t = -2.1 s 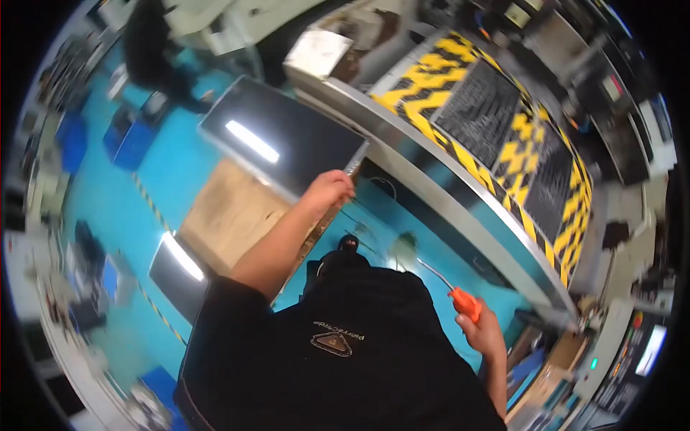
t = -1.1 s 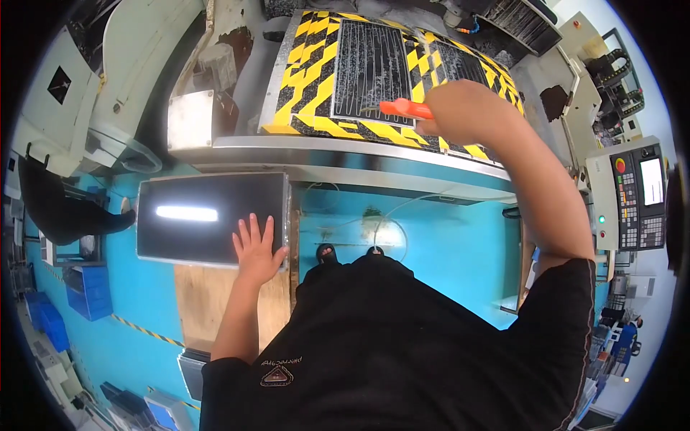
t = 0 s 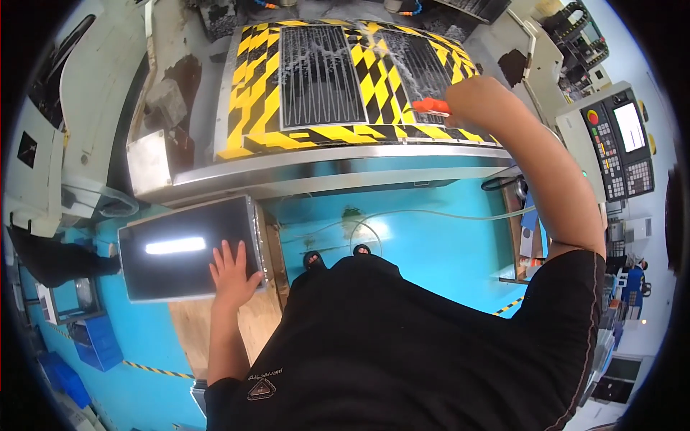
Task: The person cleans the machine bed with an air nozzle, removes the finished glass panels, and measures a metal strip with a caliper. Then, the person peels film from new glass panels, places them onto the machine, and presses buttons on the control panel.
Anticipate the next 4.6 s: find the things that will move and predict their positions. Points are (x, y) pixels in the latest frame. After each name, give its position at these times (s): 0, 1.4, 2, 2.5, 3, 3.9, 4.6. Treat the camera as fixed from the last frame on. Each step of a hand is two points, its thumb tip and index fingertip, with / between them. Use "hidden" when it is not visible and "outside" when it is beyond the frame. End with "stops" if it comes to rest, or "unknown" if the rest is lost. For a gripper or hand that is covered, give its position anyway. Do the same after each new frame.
orange air blow gun: (431, 106) (484, 132) (449, 80) (427, 52) (488, 137) (403, 149) (363, 131)
left hand: (260, 275)/(241, 243) (318, 251)/(315, 250) (298, 271)/(298, 268) (299, 273)/(299, 274) (293, 231)/(296, 233) (299, 258)/(298, 255) (298, 256)/(299, 255)
right hand: (454, 128)/(466, 115) (482, 139)/(488, 137) (442, 87)/(445, 90) (426, 58)/(432, 61) (483, 145)/(492, 142) (414, 164)/(416, 141) (371, 142)/(375, 130)

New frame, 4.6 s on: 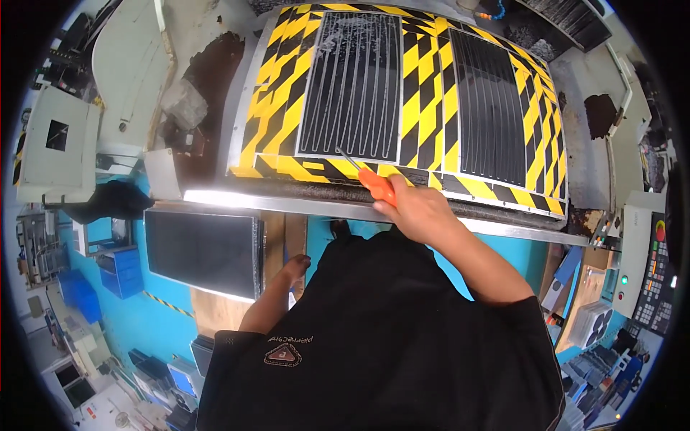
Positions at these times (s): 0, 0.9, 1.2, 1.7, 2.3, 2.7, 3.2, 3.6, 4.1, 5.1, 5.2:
orange air blow gun: (377, 185) (372, 155) (350, 118) (351, 168) (431, 110) (376, 91) (371, 52) (419, 49) (342, 37) (524, 224) (550, 230)
left hand: (310, 261)/(312, 259) (304, 268)/(305, 263) (307, 267)/(308, 264) (304, 268)/(307, 264) (305, 258)/(307, 253) (304, 273)/(307, 272) (302, 275)/(305, 268) (304, 274)/(308, 274) (307, 289)/(310, 287) (311, 255)/(313, 252) (317, 255)/(320, 252)
right hand: (381, 205)/(395, 184) (377, 166)/(391, 152) (350, 130)/(370, 127) (361, 185)/(376, 167) (428, 119)/(440, 120) (379, 98)/(391, 98) (360, 65)/(376, 69) (405, 58)/(415, 69) (352, 43)/(367, 46) (521, 232)/(528, 227) (532, 233)/(539, 231)

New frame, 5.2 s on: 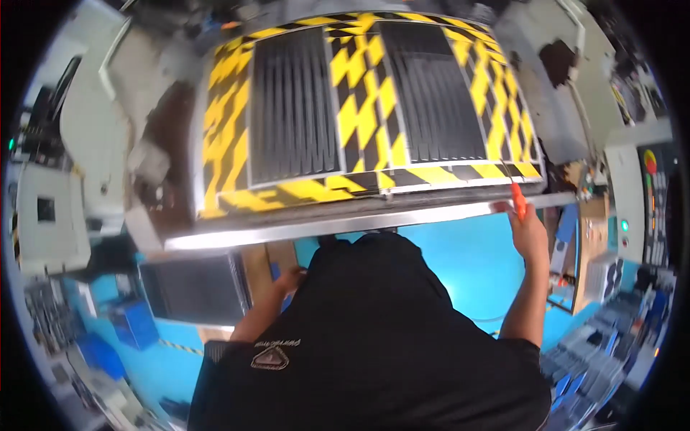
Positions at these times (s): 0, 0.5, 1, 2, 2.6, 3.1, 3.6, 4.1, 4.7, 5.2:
orange air blow gun: (519, 201) (469, 166) (538, 204) stops
black glass panel with cut strips: (293, 105) (293, 105) (293, 105) (292, 103) (289, 104) (307, 99) (318, 113) (331, 119) (350, 124) (340, 152)
black glass panel with cut strips: (432, 92) (432, 92) (432, 92) (430, 93) (434, 89) (454, 95) (420, 75) (347, 107) (350, 119) (338, 144)
left hand: (303, 273)/(306, 269) (301, 277)/(303, 271) (305, 272)/(308, 260) (243, 164)/(243, 171) (244, 148)/(251, 147) (251, 134)/(266, 112) (267, 145)/(287, 123) (267, 151)/(293, 133) (287, 170)/(299, 144) (273, 224)/(285, 190)
right hand: (501, 208)/(510, 204) (466, 180)/(471, 172) (587, 164)/(588, 174) (475, 127)/(481, 141) (482, 118)/(479, 116) (525, 131)/(513, 117) (507, 111)/(490, 94) (432, 109)/(411, 95) (436, 123)/(411, 112) (429, 148)/(400, 133)

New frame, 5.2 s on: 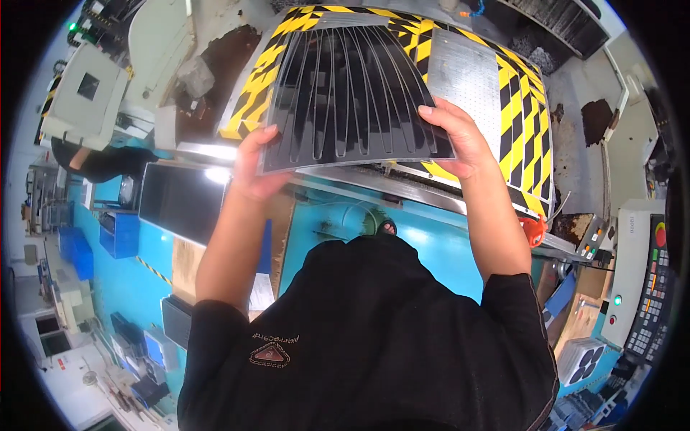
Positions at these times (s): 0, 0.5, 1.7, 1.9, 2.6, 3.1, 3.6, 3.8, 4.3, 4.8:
orange air blow gun: (533, 230) (533, 230) (350, 254) (328, 286) (381, 290) (416, 150) (380, 44) (361, 41) (330, 173) (439, 217)
black glass panel with cut strips: (351, 101) (173, 277) hidden hidden hidden hidden hidden hidden hidden hidden
black glass panel with cut strips: (354, 98) (204, 232) (168, 310) stops
left hand: (270, 127)/(292, 108) (182, 324)/(177, 288) (295, 308)/(297, 297) (288, 316)/(290, 306) (200, 242)/(200, 236) (228, 202)/(212, 182) (229, 209)/(212, 186) (228, 207)/(212, 184) stops
right hand: (423, 108)/(405, 96) (572, 154)/(590, 154) (384, 224)/(374, 236) (394, 268)/(398, 263) (327, 324)/(339, 311) (398, 148)/(418, 139) (347, 52)/(360, 59) (351, 41)/(365, 46) (331, 166)/(339, 153) (435, 209)/(450, 200)

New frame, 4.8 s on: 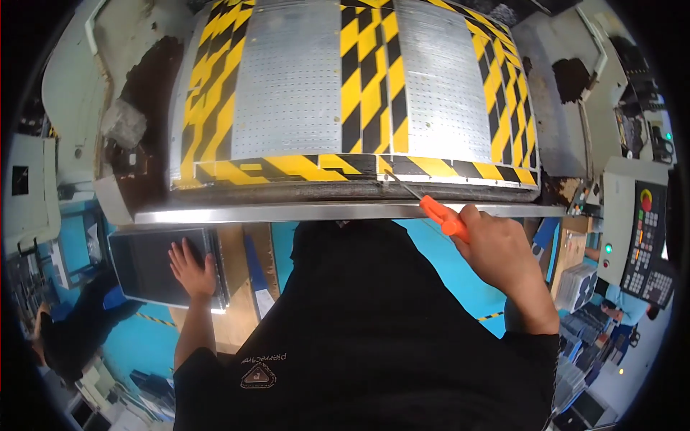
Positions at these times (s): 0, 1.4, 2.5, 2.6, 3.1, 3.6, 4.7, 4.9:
orange air blow gun: (444, 218) (437, 29) (371, 125) (362, 58) (487, 94) (532, 208) stops
right hand: (458, 235)/(472, 223) (427, 40)/(443, 47) (384, 141)/(406, 136) (360, 78)/(381, 86) (477, 98)/(481, 104) (405, 230)/(406, 221) (196, 228)/(199, 215) (193, 227)/(196, 213)

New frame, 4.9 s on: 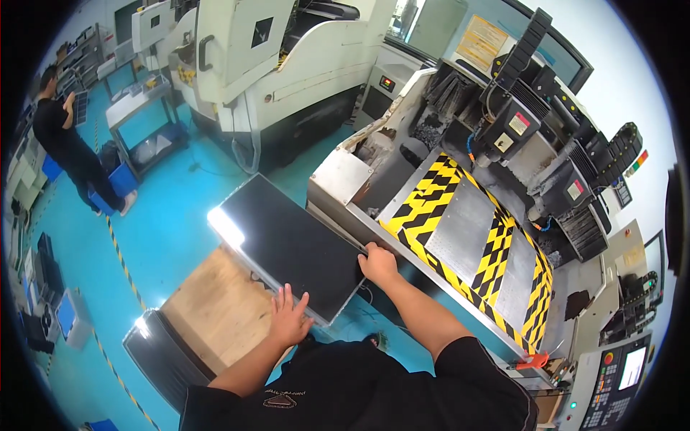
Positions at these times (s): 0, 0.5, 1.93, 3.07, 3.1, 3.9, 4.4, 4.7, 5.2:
plain black glass panel: (289, 247) (294, 245) (531, 282) (521, 280) stops
left hand: (312, 321)/(306, 295) (292, 368)/(290, 367) (357, 269)/(361, 262) (351, 267)/(354, 260) (351, 267)/(353, 260) (350, 265)/(353, 258) (350, 266)/(352, 259) (356, 264)/(358, 257) (343, 283)/(354, 269)
right hand: (361, 256)/(369, 251) (358, 255)/(360, 260) (537, 316)/(534, 312) (523, 313)/(520, 311) (522, 313)/(520, 311) (513, 313)/(525, 313) stops

